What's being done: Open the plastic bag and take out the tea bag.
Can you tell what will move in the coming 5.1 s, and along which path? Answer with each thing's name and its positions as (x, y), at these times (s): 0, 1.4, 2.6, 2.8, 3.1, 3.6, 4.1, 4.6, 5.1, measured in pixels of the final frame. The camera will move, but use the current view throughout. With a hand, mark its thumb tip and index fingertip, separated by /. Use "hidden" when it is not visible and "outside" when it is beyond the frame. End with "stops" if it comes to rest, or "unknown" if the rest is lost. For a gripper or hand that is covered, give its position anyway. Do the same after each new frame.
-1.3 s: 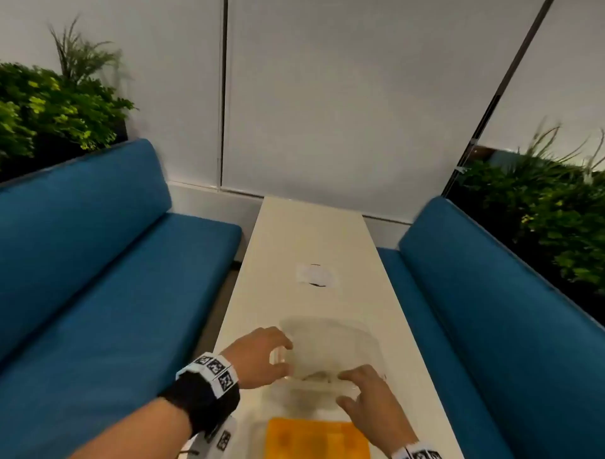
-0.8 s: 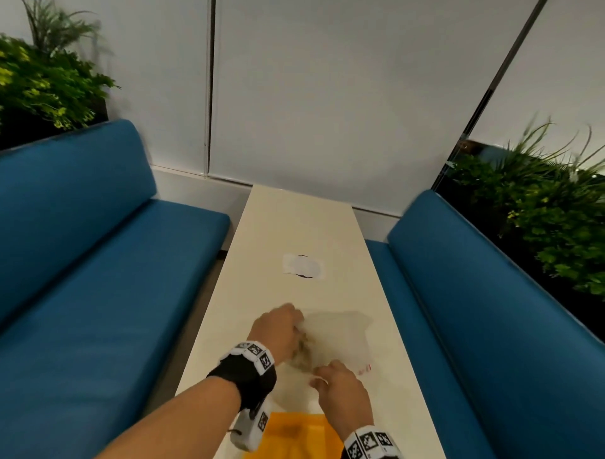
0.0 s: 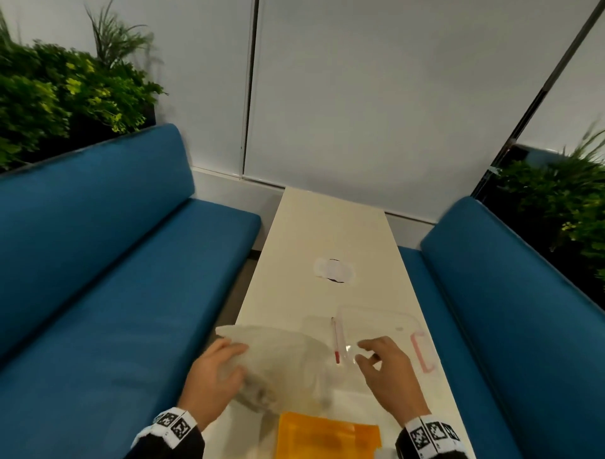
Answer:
translucent plastic bag: (274, 367) (257, 354) (254, 336) (261, 298) (263, 364) (257, 363) (247, 372) (246, 369) (251, 359)
left hand: (244, 366)/(250, 354) (213, 311)/(216, 310) (216, 280)/(220, 289) (216, 250)/(219, 259) (214, 358)/(229, 356) (227, 360)/(242, 361) (230, 352)/(242, 354) (232, 364)/(224, 359) (245, 356)/(247, 366)
right hand: (357, 356)/(355, 343) (302, 317)/(303, 321) (316, 295)/(311, 301) (322, 271)/(315, 271) (309, 382)/(303, 385) (303, 361)/(305, 355) (264, 368)/(267, 370) (275, 354)/(268, 350) (273, 358)/(277, 348)

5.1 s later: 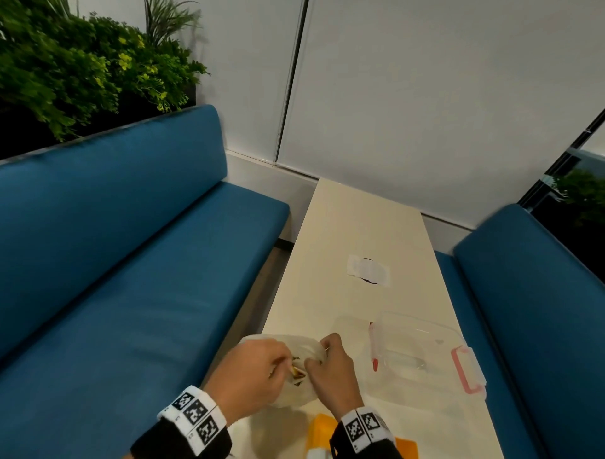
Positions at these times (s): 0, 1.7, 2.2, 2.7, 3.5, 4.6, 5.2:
translucent plastic bag: (293, 360) (289, 359) (294, 350) (296, 350) (307, 350) (299, 355) (299, 355)
bunch of tea bags: hidden hidden hidden hidden (306, 363) (282, 402) (260, 452)
tea bag with yellow tag: hidden hidden hidden hidden hidden (314, 410) (339, 439)
left hand: (291, 358)/(291, 367) (291, 370)/(292, 356) (295, 362)/(296, 350) (299, 361)/(303, 351) (306, 351)/(327, 333) (286, 382)/(293, 365) (272, 436)/(280, 420)
right hand: (313, 359)/(319, 350) (327, 354)/(321, 349) (344, 345)/(335, 339) (347, 345)/(338, 338) (349, 347)/(344, 346) (308, 382)/(306, 371) (357, 430)/(337, 425)

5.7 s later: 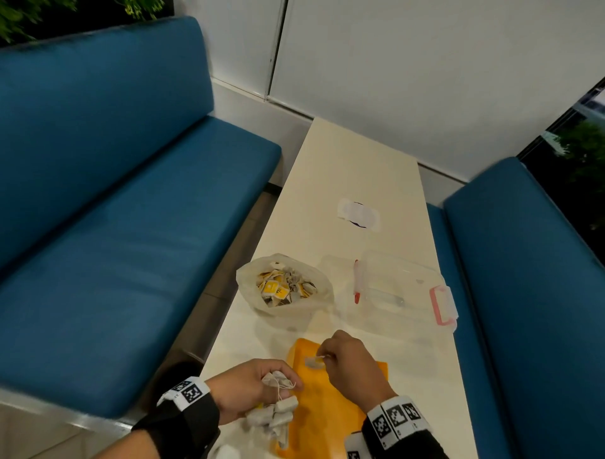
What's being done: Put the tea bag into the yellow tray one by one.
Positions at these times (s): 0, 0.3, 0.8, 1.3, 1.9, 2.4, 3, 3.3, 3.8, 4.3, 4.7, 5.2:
bunch of tea bags: (274, 409) (261, 417) (249, 422) (245, 416) (238, 374) (241, 374) (237, 377) (240, 370) (234, 372) (239, 382) (246, 387) (247, 384)
tea bag with yellow tag: (314, 362) (297, 362) (277, 357) (271, 355) (274, 350) stops
tea bag with yellow tag: hidden hidden hidden hidden hidden hidden (261, 393) (261, 388) (296, 379) (283, 373) (277, 367) (276, 363)
left hand: (294, 392)/(301, 384) (281, 398)/(287, 389) (271, 403)/(277, 393) (265, 397)/(271, 389) (243, 366)/(256, 345) (246, 370)/(258, 349) (240, 368)/(250, 351) (244, 358)/(251, 341) (237, 361)/(247, 343) (242, 373)/(254, 355) (249, 386)/(263, 362) (251, 379)/(263, 357)
right hand: (325, 353)/(314, 352) (307, 353)/(299, 352) (281, 347)/(279, 345) (274, 340)/(273, 334) (284, 361)/(271, 352) (261, 377)/(258, 373) (275, 392)/(264, 393) (262, 395)/(261, 383) (298, 373)/(297, 373) (290, 374)/(291, 370) (285, 360)/(283, 356) (282, 359)/(284, 354)

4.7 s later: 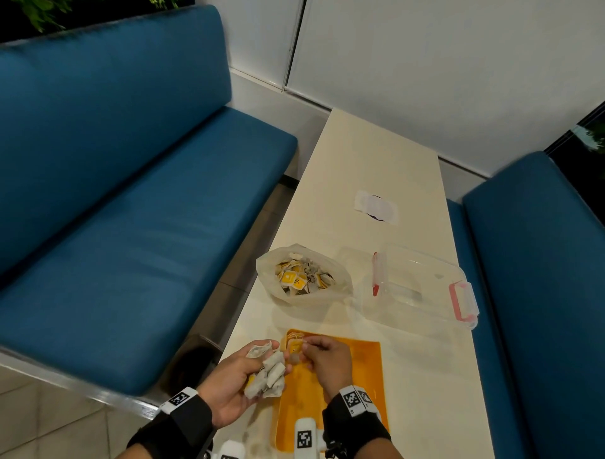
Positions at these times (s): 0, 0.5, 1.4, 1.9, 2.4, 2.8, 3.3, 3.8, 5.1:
bunch of tea bags: (266, 372) (267, 368) (265, 358) (261, 362) (259, 366) (260, 367) (267, 370) (267, 368) (262, 357)
tea bag with yellow tag: (295, 355) (294, 351) (294, 346) stops
tea bag with yellow tag: hidden hidden (279, 356) (294, 356) (312, 360) (306, 368) (293, 357) (292, 355) hidden
left hand: (269, 371)/(283, 349) (272, 364)/(282, 344) (273, 336)/(280, 334) (276, 339)/(277, 337) (274, 342)/(273, 339) (275, 343)/(277, 342) (283, 349)/(284, 345) (281, 345)/(284, 347) (285, 350)/(283, 331)
right hand: (303, 348)/(301, 344) (300, 347)/(302, 342) (281, 374)/(278, 370) (307, 357)/(308, 360) (316, 365)/(321, 362) (312, 368)/(317, 364) (299, 357)/(301, 353) (297, 348)/(301, 347) (284, 380)/(277, 364)

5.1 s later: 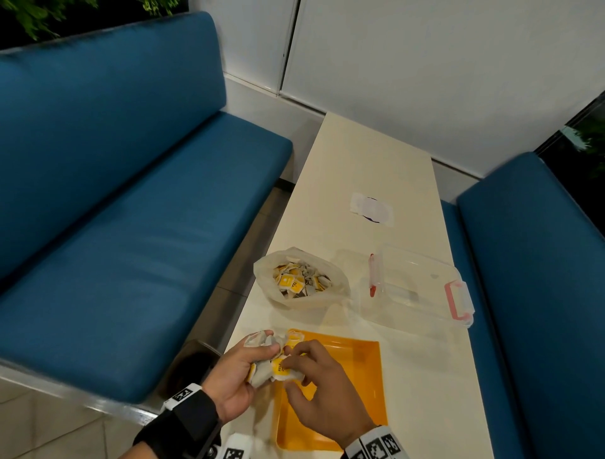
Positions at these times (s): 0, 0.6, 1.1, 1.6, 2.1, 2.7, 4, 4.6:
tea bag with yellow tag: (283, 367) (283, 366) (296, 369) (312, 368) (296, 368) (296, 364) (293, 358) (293, 358)
tea bag with yellow tag: hidden hidden hidden hidden hidden hidden (294, 367) (299, 387)
left hand: (284, 352)/(282, 334) (279, 347)/(276, 331) (277, 347)/(272, 330) (275, 351)/(273, 334) (283, 358)/(281, 341) (279, 357)/(280, 346) (273, 347)/(277, 337) (269, 350)/(273, 341)
right hand: (284, 382)/(276, 366) (283, 368)/(280, 353) (295, 366)/(290, 363) (312, 370)/(322, 367) (300, 374)/(303, 369) (300, 358)/(303, 351) (303, 358)/(302, 357) (301, 385)/(305, 381)

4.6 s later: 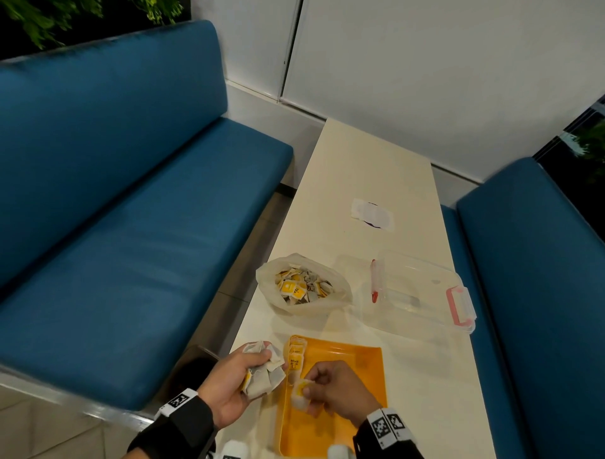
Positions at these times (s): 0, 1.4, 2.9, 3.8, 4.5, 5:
bunch of tea bags: (263, 370) (272, 378) (270, 369) (274, 370) (268, 363) (268, 363)
tea bag with yellow tag: (302, 394) hidden (298, 371) hidden hidden hidden
tea bag with yellow tag: hidden (289, 369) (302, 390) (296, 379) stops
left hand: (272, 356)/(276, 347) (278, 384)/(294, 359) (271, 375)/(284, 351) (274, 375)/(287, 351) (271, 368)/(284, 341) (273, 367)/(286, 341)
right hand: (304, 392)/(308, 388) (287, 380)/(280, 365) (307, 386)/(306, 381) (303, 356)/(306, 353) (289, 370)/(296, 361) (291, 368)/(291, 363)

